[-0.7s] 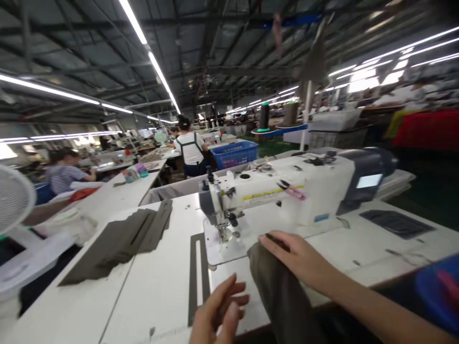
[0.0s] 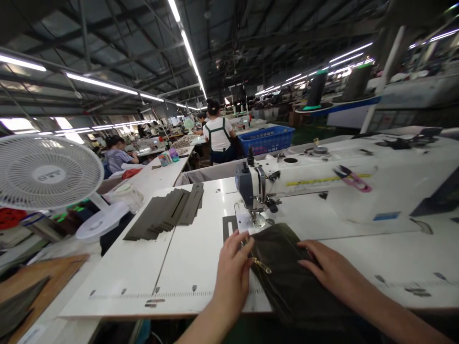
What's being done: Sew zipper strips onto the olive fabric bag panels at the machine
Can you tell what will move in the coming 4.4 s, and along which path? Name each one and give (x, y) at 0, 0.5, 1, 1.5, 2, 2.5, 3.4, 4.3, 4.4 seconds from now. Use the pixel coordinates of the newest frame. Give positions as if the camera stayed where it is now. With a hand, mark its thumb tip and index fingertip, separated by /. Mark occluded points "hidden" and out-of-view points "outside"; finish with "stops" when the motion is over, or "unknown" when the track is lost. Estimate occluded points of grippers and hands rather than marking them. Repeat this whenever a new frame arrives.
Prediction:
olive fabric panel with gold zipper: (290, 277) (295, 261) (355, 273) (309, 273) (309, 266) (311, 262) (308, 265) (302, 265) (303, 268)
olive slotted zipper strip: (229, 229) (229, 229) (229, 229) (229, 229) (229, 229) (229, 229) (229, 229) (242, 258) (255, 260)
left hand: (250, 255)/(256, 238) (262, 259)/(259, 259) (288, 270)/(290, 241) (280, 289)/(279, 243) (295, 291)/(274, 237) (297, 290)/(272, 235) (280, 312)/(283, 270) (232, 246)/(243, 238) (242, 246)/(252, 233)
right hand: (300, 257)/(295, 249) (303, 241)/(301, 240) (326, 222)/(325, 218) (298, 220)/(299, 220) (291, 215)/(293, 219) (307, 226)/(307, 225) (289, 255)/(278, 240) (278, 243)/(265, 231) (278, 245)/(264, 233)

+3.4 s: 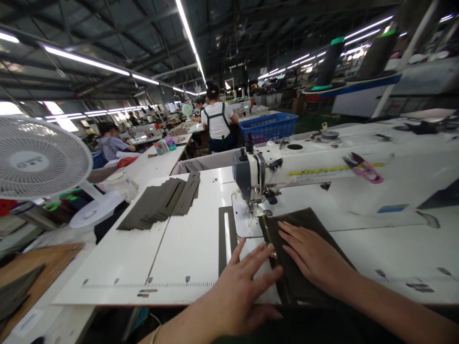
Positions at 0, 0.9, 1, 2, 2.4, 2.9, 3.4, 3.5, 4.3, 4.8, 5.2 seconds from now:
olive fabric panel with gold zipper: (305, 258) (298, 258) (299, 261) (303, 237) (309, 237) (308, 240) (299, 229) (297, 226) (290, 221) (289, 221) (290, 228)
olive slotted zipper strip: (227, 241) (236, 255) (249, 258) (270, 242) (263, 233) (274, 239) (266, 234) (265, 232) (261, 227) (261, 228) (261, 235)
left hand: (273, 307)/(278, 265) (226, 239)/(238, 231) (237, 239)/(248, 226) (258, 240)/(267, 229) (250, 242)/(261, 233) (258, 238)/(265, 232) (258, 230)/(261, 226) (256, 226)/(260, 224) (255, 222)/(259, 218) (256, 218)/(258, 217) (254, 234)/(259, 222)
right hand: (285, 248)/(274, 232) (274, 235)/(262, 223) (274, 237)/(260, 225) (272, 237)/(255, 220) (266, 244)/(256, 218) (273, 244)/(259, 223) (272, 237)/(255, 218) (271, 233)/(254, 214) (270, 232)/(253, 213) (269, 224)/(252, 212) (277, 254)/(261, 248)

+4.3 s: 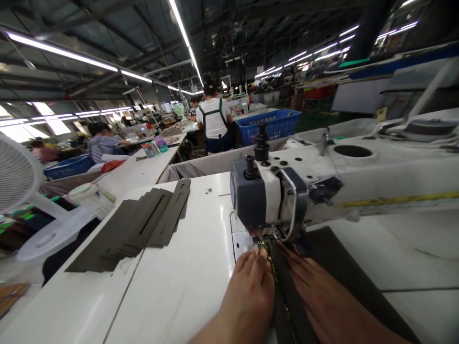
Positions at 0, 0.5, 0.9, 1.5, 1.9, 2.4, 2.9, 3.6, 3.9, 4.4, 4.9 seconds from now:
olive fabric panel with gold zipper: (334, 282) (328, 276) (335, 294) (344, 301) (332, 279) (321, 261) (310, 262) (316, 259) (315, 257) (321, 267) (320, 256)
olive slotted zipper strip: (285, 301) (280, 292) (282, 307) (285, 295) (280, 279) (274, 258) (273, 269) (279, 261) (280, 260) (277, 270) (278, 260)
left hand: (270, 275)/(274, 262) (270, 263)/(272, 259) (269, 293)/(275, 272) (280, 300)/(282, 287) (271, 275)/(275, 269) (261, 258)/(266, 258) (266, 283)/(273, 266) (276, 288)/(279, 290) (275, 289)/(283, 287) (267, 297)/(280, 290) (271, 278)/(277, 279)
right hand: (294, 292)/(266, 258) (291, 276)/(263, 253) outside/(285, 334) outside (300, 323)/(273, 307) (291, 299)/(273, 295) (278, 254)/(268, 261) (276, 236)/(280, 243) (276, 234)/(283, 242) (304, 309)/(280, 297) (299, 289)/(273, 283)

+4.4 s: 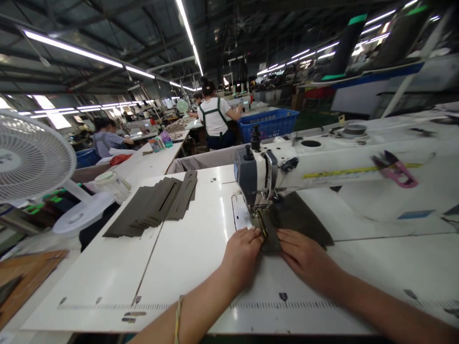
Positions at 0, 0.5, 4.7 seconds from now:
olive fabric panel with gold zipper: (294, 223) (294, 217) (307, 244)
olive slotted zipper strip: (265, 227) (266, 221) (285, 214)
left hand: (257, 243)/(266, 239) (260, 232)/(265, 234) (254, 222)/(257, 219)
right hand: (281, 248)/(266, 244) (279, 236)/(262, 235) (292, 201)/(294, 202)

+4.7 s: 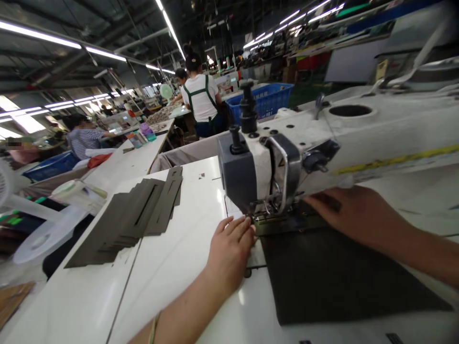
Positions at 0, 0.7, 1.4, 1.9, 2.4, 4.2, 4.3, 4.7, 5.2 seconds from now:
olive fabric panel with gold zipper: (337, 272) (331, 273) (330, 264) (325, 260) (320, 260) (320, 303) (317, 306) (343, 275) (332, 277)
olive slotted zipper strip: (298, 224) (305, 210) (310, 207) (307, 206) (306, 206) (294, 239) (295, 240) (280, 279) (282, 287)
left hand: (255, 237)/(258, 231) (257, 235)/(261, 233) (258, 228)/(259, 231) (253, 227)/(256, 231) (251, 227)/(255, 230) (271, 241)/(277, 239) (270, 240)/(276, 238) (258, 259)/(265, 266) (263, 262)/(267, 256)
right hand: (306, 204)/(307, 204) (275, 235)/(263, 224) (274, 230)/(261, 224) (273, 227)/(255, 222) (286, 226)/(274, 216) (341, 297)/(315, 287) (334, 319)/(305, 297) unknown

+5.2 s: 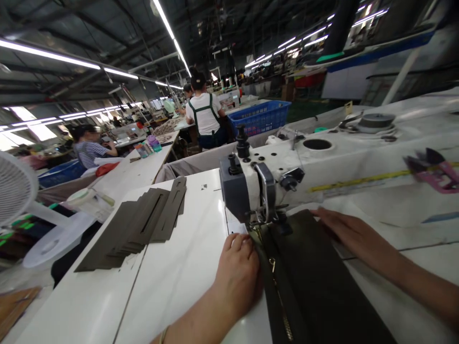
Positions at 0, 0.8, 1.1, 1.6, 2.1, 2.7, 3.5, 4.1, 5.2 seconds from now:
olive fabric panel with gold zipper: (319, 282) (313, 275) (318, 279) (316, 279) (324, 281) (318, 271) (298, 248) (297, 243) (294, 237)
olive slotted zipper strip: (276, 291) (275, 283) (280, 287) (281, 295) (276, 282) (277, 281) (266, 256) (266, 252) (259, 239)
left hand: (259, 268)/(264, 263) (251, 258)/(262, 245) (262, 255)/(267, 251) (262, 256)/(264, 248) (267, 281)/(272, 271) (266, 273)/(270, 267) (255, 241)/(259, 242) (256, 252)/(262, 246) (257, 262)/(263, 256)

